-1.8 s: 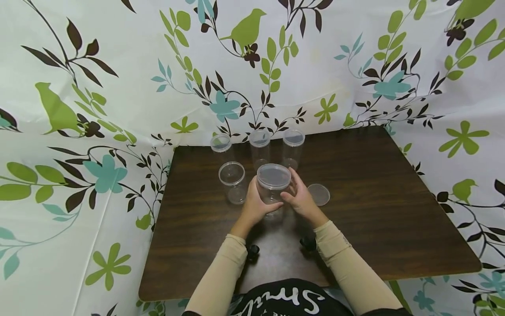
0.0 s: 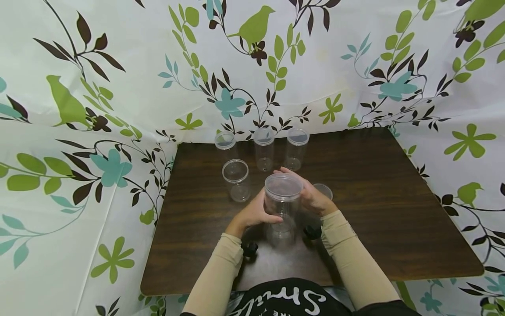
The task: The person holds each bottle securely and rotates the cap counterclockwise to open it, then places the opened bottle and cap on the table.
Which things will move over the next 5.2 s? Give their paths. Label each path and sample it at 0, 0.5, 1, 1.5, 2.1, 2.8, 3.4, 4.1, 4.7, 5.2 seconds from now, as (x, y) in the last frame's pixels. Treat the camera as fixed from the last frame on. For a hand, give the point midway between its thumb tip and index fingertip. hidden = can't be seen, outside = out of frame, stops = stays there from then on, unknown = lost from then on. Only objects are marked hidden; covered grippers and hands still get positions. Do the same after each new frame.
wide clear plastic jar: (281, 212) (275, 200) (276, 196) (275, 202) (280, 218) (271, 200) (272, 199) (279, 223) (274, 207) (271, 197)
wide translucent round lid: (283, 185) (276, 178) (278, 178) (278, 183) (282, 192) (270, 179) (274, 181) (281, 197) (274, 183) (271, 178)
left hand: (278, 200) (273, 193) (271, 192) (272, 197) (278, 207) (267, 193) (270, 194) (278, 214) (271, 199) (269, 191)
right hand: (289, 179) (288, 177) (280, 179) (279, 183) (285, 189) (286, 178) (276, 180) (283, 195) (287, 179) (282, 181)

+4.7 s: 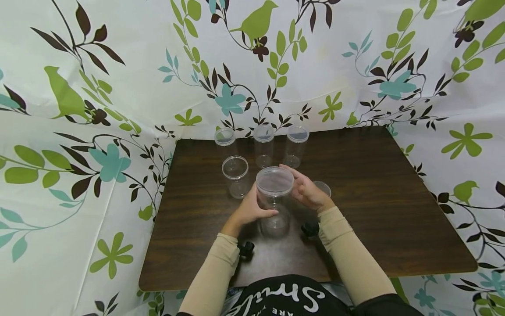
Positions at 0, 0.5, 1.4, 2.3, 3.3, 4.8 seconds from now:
wide clear plastic jar: (275, 204) (271, 194) (279, 215) (275, 207) stops
wide translucent round lid: (275, 180) (272, 174) (281, 190) (275, 183) stops
right hand: (287, 176) (283, 178) (282, 189) (288, 178) (279, 181) (283, 183)

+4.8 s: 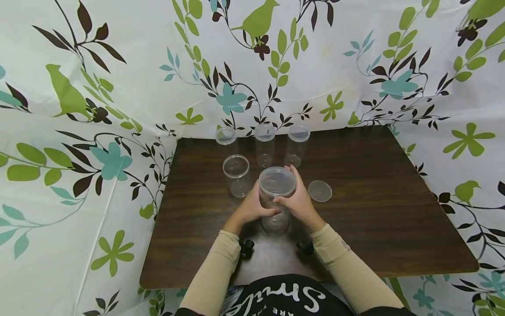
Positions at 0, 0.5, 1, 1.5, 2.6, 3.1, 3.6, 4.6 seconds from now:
wide clear plastic jar: (276, 203) (279, 207) (279, 211) (276, 203) (281, 216) (277, 205) (275, 198) (279, 217)
wide translucent round lid: (277, 181) (281, 186) (282, 188) (277, 182) (284, 195) (277, 183) (277, 179) (282, 193)
left hand: (273, 195) (275, 198) (276, 200) (273, 196) (277, 206) (272, 197) (272, 191) (277, 210)
right hand: (283, 182) (282, 186) (287, 181) (295, 183) (286, 190) (290, 178) (284, 183) (284, 191)

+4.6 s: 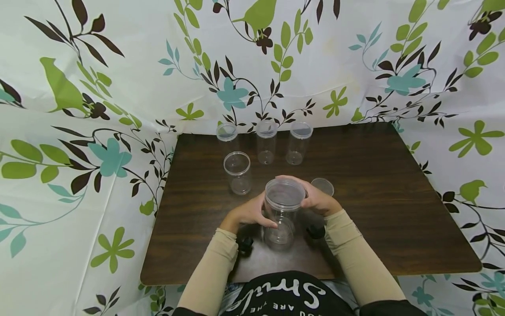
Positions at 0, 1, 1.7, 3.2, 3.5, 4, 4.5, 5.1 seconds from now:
wide clear plastic jar: (281, 216) (281, 194) (281, 181) (279, 176) stops
wide translucent round lid: (284, 192) (318, 165) (330, 163) (323, 162) (328, 164) stops
left hand: (279, 208) (277, 192) (277, 182) (275, 183) (275, 183) (274, 184) (270, 189) (275, 183)
right hand: (286, 190) (325, 164) (338, 155) (324, 156) (331, 147) (311, 164) (307, 173) (302, 169)

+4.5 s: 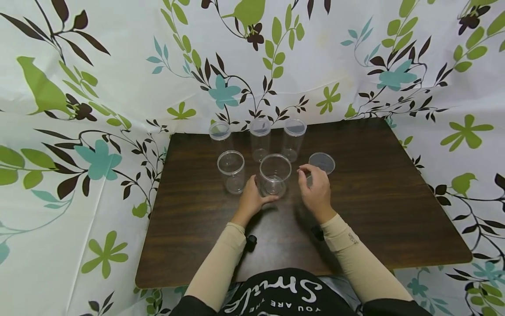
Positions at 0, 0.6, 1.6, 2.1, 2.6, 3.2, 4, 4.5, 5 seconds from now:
tall narrow clear plastic jar: (292, 142) (292, 142) (293, 142) (309, 156) (308, 179) (277, 210) (271, 208) stops
small translucent round lid: (295, 127) (295, 127) (295, 128) (313, 136) (310, 154) (265, 195) (260, 194) (257, 189) (251, 189)
left hand: (265, 187) (269, 181) (265, 183) (263, 186) (264, 206) (265, 194) (267, 196) (266, 190) (260, 191)
right hand: (300, 170) (296, 167) (296, 136) (311, 150) (309, 172) (273, 210) (264, 208) (264, 204) (273, 206)

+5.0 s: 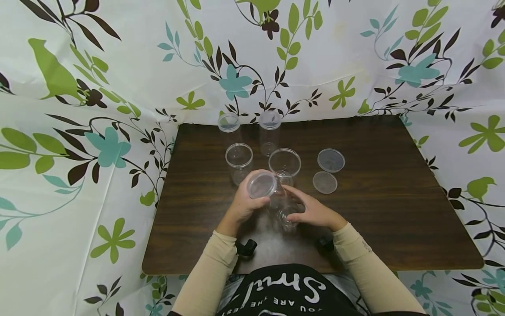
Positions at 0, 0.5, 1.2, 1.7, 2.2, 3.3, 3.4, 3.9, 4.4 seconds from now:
left hand: (270, 187) (269, 187) (269, 183) (265, 186) (263, 184) (257, 185) stops
right hand: (282, 203) (277, 204) (272, 203) (275, 204) (273, 202) (276, 203) (275, 203) (270, 205) (268, 206)

